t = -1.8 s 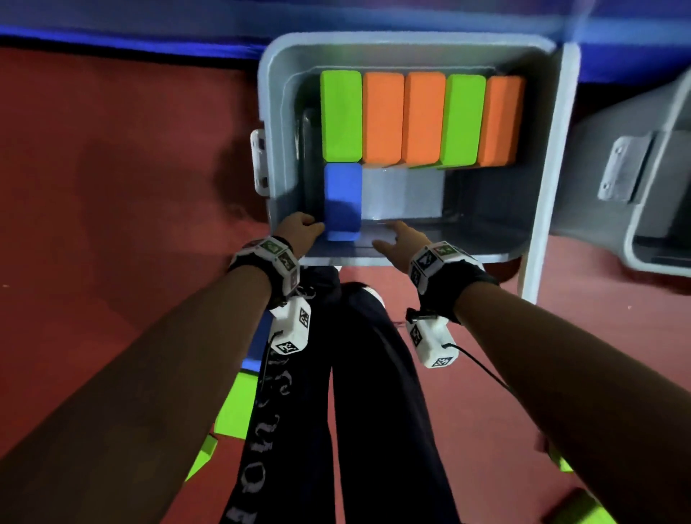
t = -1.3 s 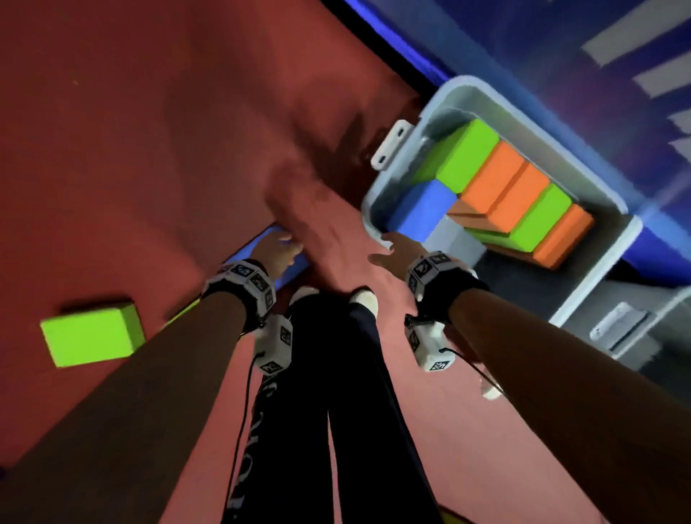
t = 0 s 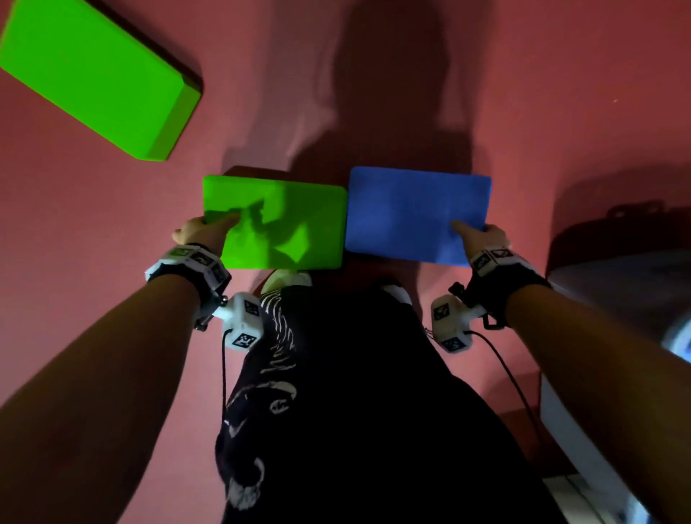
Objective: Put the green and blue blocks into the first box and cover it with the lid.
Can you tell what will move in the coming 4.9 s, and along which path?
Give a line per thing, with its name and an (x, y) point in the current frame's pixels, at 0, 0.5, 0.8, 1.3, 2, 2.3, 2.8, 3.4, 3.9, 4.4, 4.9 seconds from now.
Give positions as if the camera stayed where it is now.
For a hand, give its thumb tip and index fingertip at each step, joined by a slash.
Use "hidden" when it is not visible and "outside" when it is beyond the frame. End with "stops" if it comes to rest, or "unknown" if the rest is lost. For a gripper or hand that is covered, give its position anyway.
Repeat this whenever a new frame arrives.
green foam block: (276, 223) (292, 234) (300, 228) outside outside outside outside outside outside stops
blue foam block: (417, 215) (433, 230) (471, 262) outside outside outside outside outside outside (665, 428) (686, 444)
left hand: (247, 208)/(219, 223) (287, 239)/(228, 233) (307, 242)/(216, 196) outside outside outside outside outside (690, 402)/outside (685, 390)/outside outside
right hand: (450, 219)/(474, 231) (441, 249)/(510, 238) (468, 285)/(562, 281) outside outside outside outside outside (684, 432)/(672, 457) (663, 426)/(649, 439) outside

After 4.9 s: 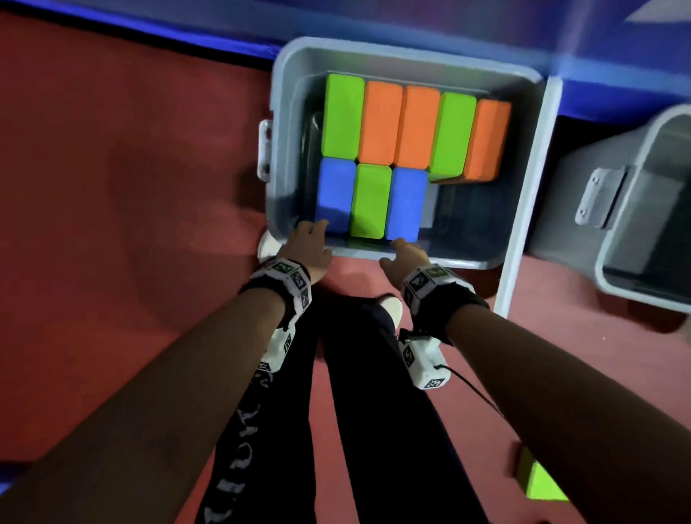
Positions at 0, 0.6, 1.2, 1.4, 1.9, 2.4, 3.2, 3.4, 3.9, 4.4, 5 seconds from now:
green foam block: (135, 438) (135, 438) (135, 438) (135, 438) (135, 438) (127, 432) outside outside (64, 523) outside outside
blue foam block: (40, 467) (40, 467) (40, 467) (40, 467) (40, 467) (40, 467) (40, 467) (40, 467) (44, 465) (40, 491) outside
left hand: (326, 248)/(322, 219) (228, 392)/(216, 363) outside outside (117, 486)/(135, 489) (130, 440)/(156, 446) outside outside outside outside outside
right hand: (383, 260)/(394, 248) (285, 355)/(289, 322) outside/(63, 517) outside (45, 487)/(51, 477) (99, 428)/(109, 421) outside outside outside outside outside

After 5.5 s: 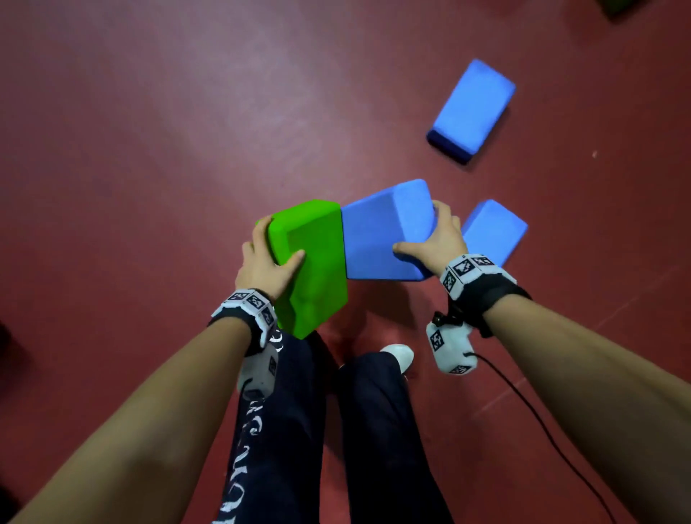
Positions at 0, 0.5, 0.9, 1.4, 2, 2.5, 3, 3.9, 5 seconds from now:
green foam block: (309, 265) (50, 220) outside outside outside outside outside outside outside
blue foam block: (389, 231) (169, 169) outside outside outside outside outside outside outside
left hand: (303, 252)/(270, 219) (48, 226)/outside outside outside outside outside outside outside outside
right hand: (396, 248)/(429, 208) (140, 173)/(159, 112) outside outside outside outside outside outside outside

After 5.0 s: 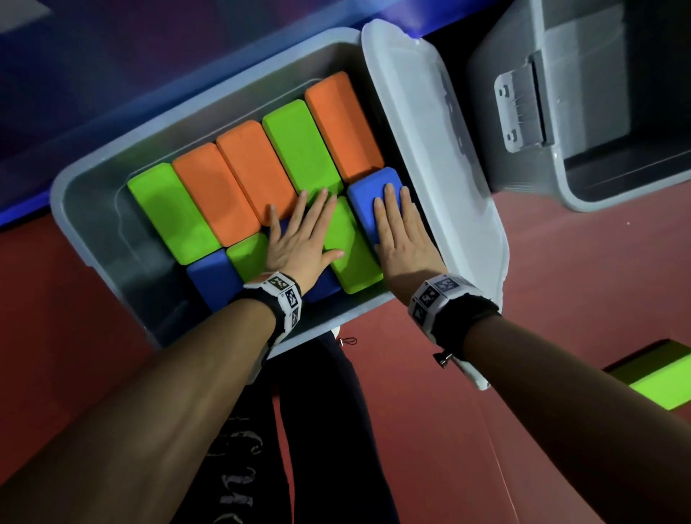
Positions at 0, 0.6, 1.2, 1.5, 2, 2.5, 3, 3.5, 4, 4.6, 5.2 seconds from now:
green foam block: (349, 246) (345, 249) (348, 248) (350, 247) (343, 276) (336, 272) stops
blue foam block: (378, 205) (387, 214) (386, 214) (393, 212) (378, 251) (382, 251) (377, 260) (371, 271) stops
left hand: (344, 249)/(330, 195) (335, 254)/(320, 202) (336, 261)/(327, 200) (352, 263)/(322, 200) (337, 256)/(324, 226) (336, 252)/(321, 211) (319, 277)/(310, 223) (327, 278)/(309, 227) (309, 296)/(308, 227) (304, 287)/(332, 243) (244, 317)/(258, 262)
right hand: (379, 239)/(382, 200) (392, 261)/(386, 190) (383, 263)/(386, 194) (388, 260)/(392, 188) (365, 295)/(380, 234) (371, 290)/(378, 229) (334, 223)/(336, 195) (326, 222)/(330, 188) (360, 278)/(352, 193) (351, 254)/(348, 193) (374, 336)/(383, 283)

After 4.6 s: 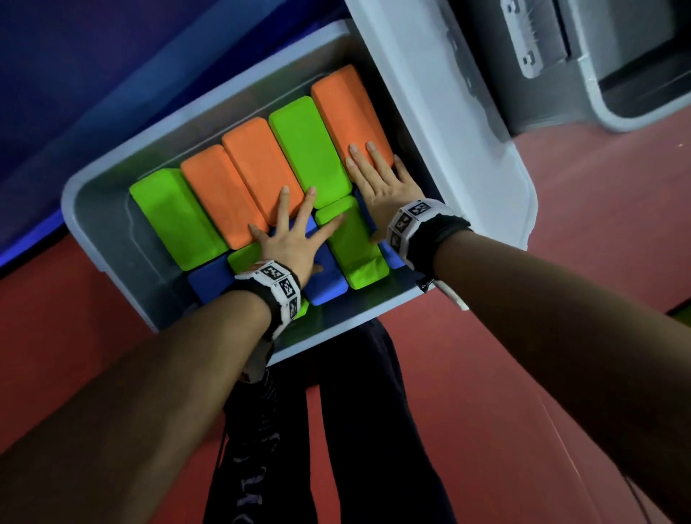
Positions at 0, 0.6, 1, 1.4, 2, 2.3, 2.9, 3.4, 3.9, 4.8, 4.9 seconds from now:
gray plastic box lid: (451, 119) (451, 119) (451, 119) (451, 119) (443, 102) (439, 135) (449, 136) (444, 129) (429, 115) (422, 139) (428, 148)
left hand: (323, 264)/(344, 213) (263, 295)/(269, 237) (260, 294)/(266, 225) (317, 258)/(313, 202) (311, 273)/(301, 237) (318, 291)/(308, 246) (334, 256)/(341, 229) (305, 269)/(268, 226) (285, 261)/(260, 219) (270, 283)/(237, 256) (256, 288)/(227, 259)
right hand: (366, 222)/(353, 157) (399, 298)/(402, 242) (421, 299)/(423, 234) (440, 231)/(458, 181) (455, 210)/(469, 191) (442, 228)/(461, 204) (447, 214)/(462, 191) (450, 214)/(457, 176) (430, 211)/(442, 157) (452, 239)/(457, 200) (458, 256)/(464, 217)

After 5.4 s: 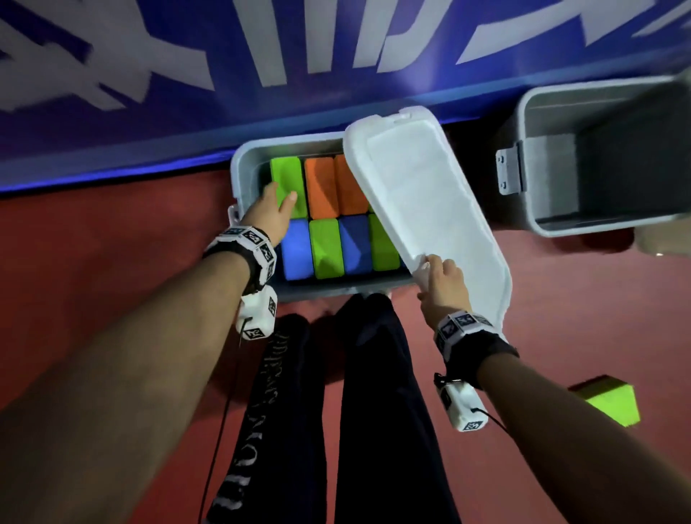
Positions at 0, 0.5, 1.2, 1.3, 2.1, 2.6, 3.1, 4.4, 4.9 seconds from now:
gray plastic box lid: (429, 216) (455, 233) (390, 237) (369, 234) (353, 201) (340, 200) (345, 207) (348, 204) (350, 197)
left hand: (293, 195)/(273, 184) (293, 217)/(265, 199) (270, 233)/(243, 222) (262, 243)/(231, 227) (267, 256)/(250, 231) (251, 273)/(232, 258) (259, 273)/(240, 256) (264, 237)/(239, 241) (272, 244)/(259, 250)
right hand: (426, 297)/(426, 263) (450, 299)/(447, 265) (449, 309)/(400, 280) (432, 312)/(401, 292) (391, 273)/(375, 265) (374, 273)/(369, 256) (393, 272)/(413, 261) (441, 206)/(452, 206) (445, 182)/(454, 172)

